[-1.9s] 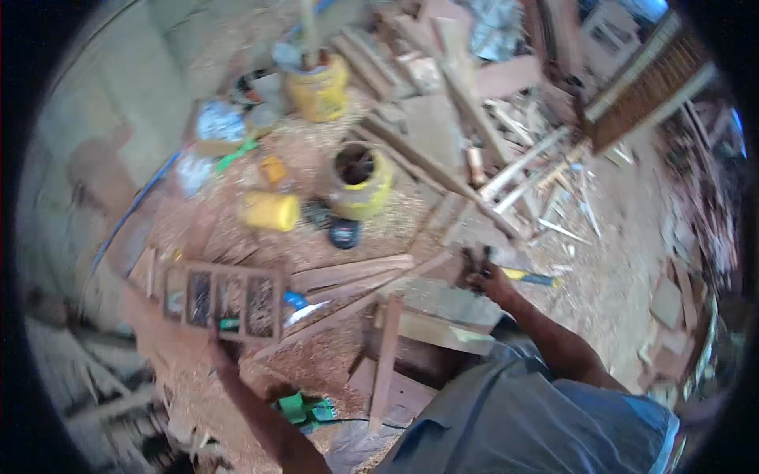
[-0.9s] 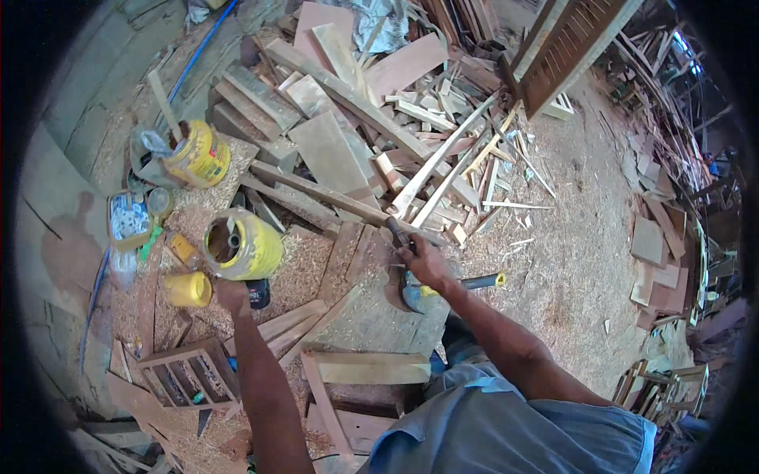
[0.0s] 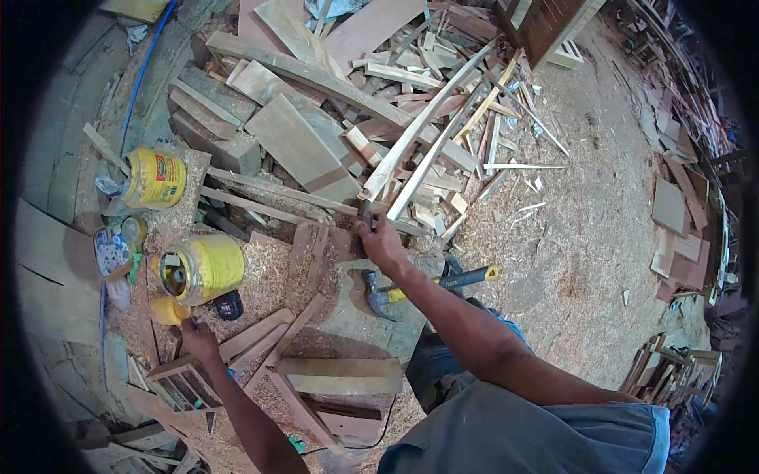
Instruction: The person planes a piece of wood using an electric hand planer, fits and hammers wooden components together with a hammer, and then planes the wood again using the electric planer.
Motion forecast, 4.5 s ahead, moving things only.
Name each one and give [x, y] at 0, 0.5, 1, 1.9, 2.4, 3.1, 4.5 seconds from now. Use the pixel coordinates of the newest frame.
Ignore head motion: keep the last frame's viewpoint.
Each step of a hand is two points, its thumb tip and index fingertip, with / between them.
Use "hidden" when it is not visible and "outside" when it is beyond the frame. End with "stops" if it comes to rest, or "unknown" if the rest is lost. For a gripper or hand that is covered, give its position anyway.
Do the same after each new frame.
yellow and black claw hammer: [427, 284] [427, 284] [427, 284] [427, 284] [427, 284] [426, 268] [377, 214]
left hand: [200, 321]/[191, 317] [192, 315]/[188, 312] [186, 300]/[182, 306] [338, 223]/[334, 221] [350, 213]/[347, 211] stops
right hand: [358, 220]/[373, 221] [354, 225]/[363, 226] [365, 218]/[369, 225] [354, 237]/[365, 234] [391, 303]/[386, 286] [416, 282]/[410, 270] [353, 208]/[359, 202]

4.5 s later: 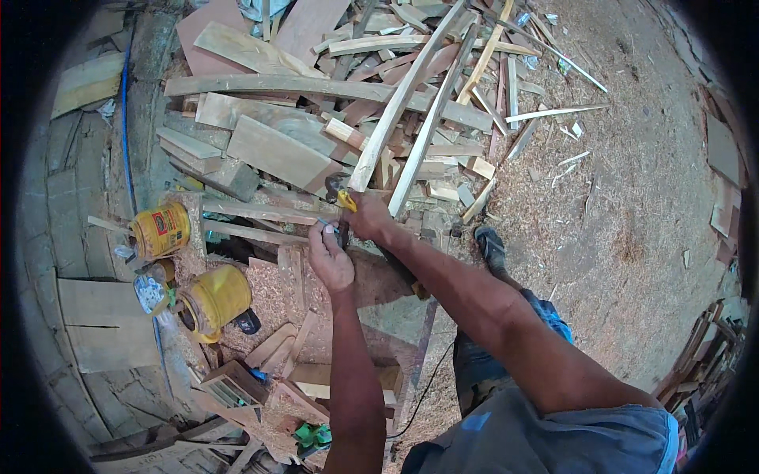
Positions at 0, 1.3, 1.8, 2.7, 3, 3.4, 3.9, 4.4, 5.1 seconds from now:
dark wooden marking gauge: [343, 231] [343, 225] [338, 238] [342, 225] [340, 222] [340, 222] [338, 230] [374, 264] [412, 290]
yellow and black claw hammer: [362, 217] [344, 193] [356, 229] [335, 186] [331, 194] [362, 194] [429, 225] [411, 228] [426, 261]
small wood block: hidden hidden hidden hidden hidden hidden [352, 244] [392, 280] hidden
left hand: [329, 227]/[330, 220] [333, 231]/[331, 222] [332, 235]/[331, 228] [336, 233]/[331, 225] [336, 231]/[332, 222] [338, 227]/[334, 228] [320, 226]/[321, 230] [351, 256]/[355, 255] [405, 302]/[394, 296]
right hand: [338, 213]/[348, 202] [354, 214]/[341, 172] [376, 242]/[364, 215] [349, 212]/[335, 168] [351, 226]/[333, 192] [371, 211]/[361, 172] [425, 234]/[430, 196] [379, 238]/[394, 241] [407, 275]/[407, 275]

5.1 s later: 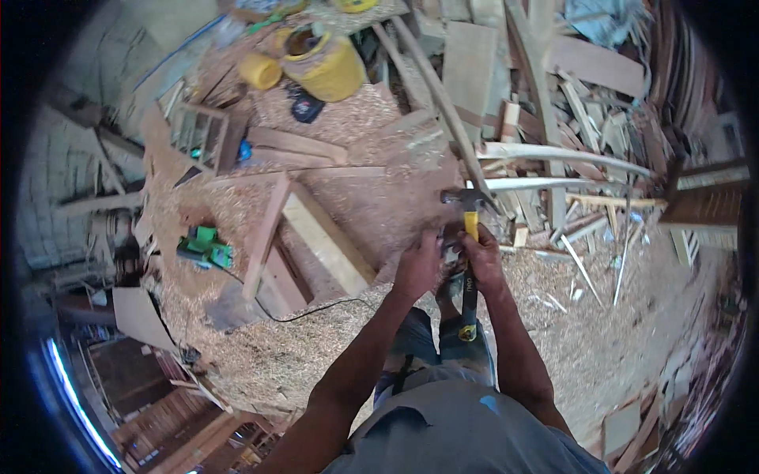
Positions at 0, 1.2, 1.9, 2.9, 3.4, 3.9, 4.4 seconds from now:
dark wooden marking gauge: [451, 243] [314, 239] [313, 243] [314, 241] [321, 250] [284, 254] [251, 241]
yellow and black claw hammer: [471, 239] [373, 248] [360, 254] [296, 268] [314, 262] [414, 212] [407, 226]
left hand: [437, 244]/[435, 232] [313, 245]/[307, 236] [314, 252]/[316, 244] [321, 245]/[316, 233] [327, 249]/[323, 240] [277, 252]/[283, 252] [241, 241]/[249, 241]
right hand: [463, 232]/[459, 231] [379, 257]/[380, 241] [372, 266]/[372, 242] [325, 289]/[311, 269] [343, 273]/[331, 251] [420, 213]/[410, 190] [333, 266]/[327, 244]

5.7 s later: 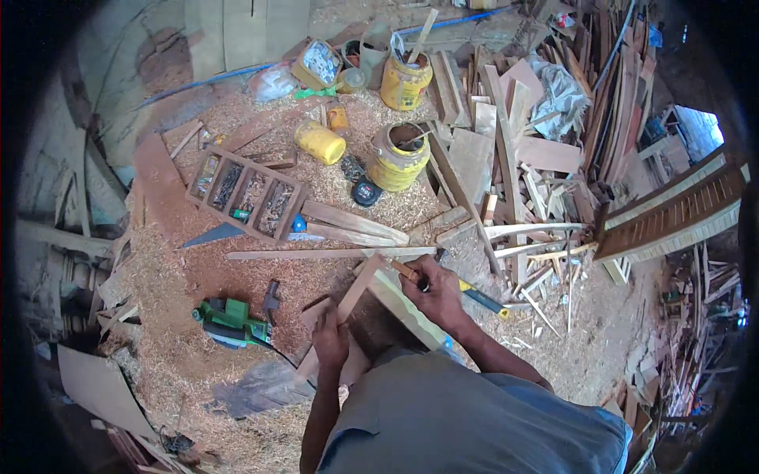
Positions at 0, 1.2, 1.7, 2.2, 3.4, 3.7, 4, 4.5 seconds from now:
green electric hand planer: [232, 324] [232, 324] [232, 324] [232, 324] [268, 344] [360, 352] [363, 358] [331, 376]
long reddish wood strip: [351, 299] [318, 392] [280, 406] [266, 387] [267, 396] [288, 384] [288, 380] [275, 382]
small wood block: [404, 271] [340, 431] [267, 444] hidden hidden hidden hidden hidden
wide reddish board with a hole: [338, 341] [338, 341] [338, 341] [343, 321] [348, 272] stops
left hand: [347, 323]/[330, 303] [337, 400]/[313, 385] [284, 403]/[268, 385] [272, 397]/[267, 379] [246, 387]/[226, 396] [253, 381]/[236, 394] [242, 379]/[227, 395] [244, 365]/[229, 389]
right hand: [403, 278]/[410, 269] [349, 428]/[327, 410] [280, 440]/[256, 426] [342, 347]/[334, 308] [262, 325]/[269, 324] [371, 348]/[373, 343] [384, 365]/[384, 350] [352, 382]/[354, 367]

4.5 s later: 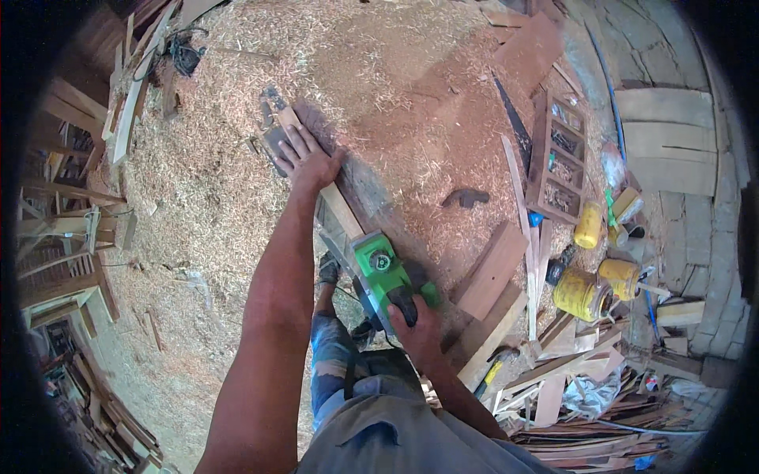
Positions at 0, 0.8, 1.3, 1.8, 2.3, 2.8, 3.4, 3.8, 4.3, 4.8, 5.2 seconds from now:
green electric hand planer: [390, 281] [400, 294] [349, 198] [405, 291] [355, 223] [381, 268] [356, 227] [354, 219] [382, 276] [330, 172] [395, 299]
long reddish wood strip: [331, 193] [316, 154] [307, 129] [332, 190] [319, 164] [328, 182] [319, 165] [320, 154] [330, 183] [307, 119] [331, 195]
right hand: [390, 309]/[406, 305] [407, 319]/[423, 310] [341, 201]/[361, 198] [407, 315]/[423, 305] [349, 230]/[367, 225] [380, 292]/[397, 280] [348, 240]/[374, 231] [344, 228]/[368, 218] [382, 302]/[400, 298] [320, 166]/[339, 171] [400, 309]/[411, 302]

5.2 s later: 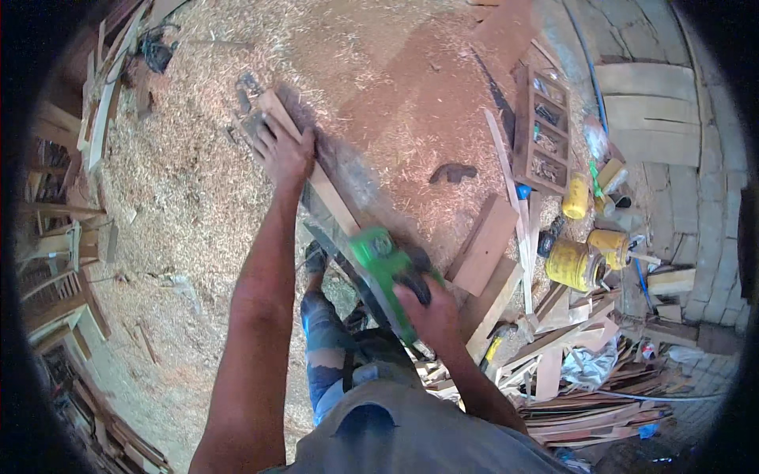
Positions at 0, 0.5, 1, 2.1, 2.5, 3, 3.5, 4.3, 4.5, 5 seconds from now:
green electric hand planer: [394, 280] [388, 276] [346, 200] [435, 287] [424, 316] [394, 272] [355, 198] [399, 261] [395, 252] [295, 132]
long reddish wood strip: [319, 180] [327, 184] [307, 152] [321, 188] [317, 187] [307, 165] [300, 146] [308, 163] [307, 159] [262, 101]
left hand: [313, 129]/[264, 114] [307, 118]/[280, 95] [298, 118]/[279, 103] [311, 139]/[267, 131] [294, 147]/[269, 136] [292, 123]/[260, 109] [285, 112]/[252, 107] [266, 93]/[250, 84] [268, 93]/[255, 85] [242, 94]/[263, 88]
right hand: [400, 291]/[409, 282] [387, 309]/[408, 296] [345, 224]/[366, 224] [443, 293]/[448, 290] [431, 335]/[438, 331] [400, 302]/[418, 290] [359, 224]/[377, 220] [408, 290]/[423, 281] [404, 281]/[419, 275] [291, 128]/[312, 130]

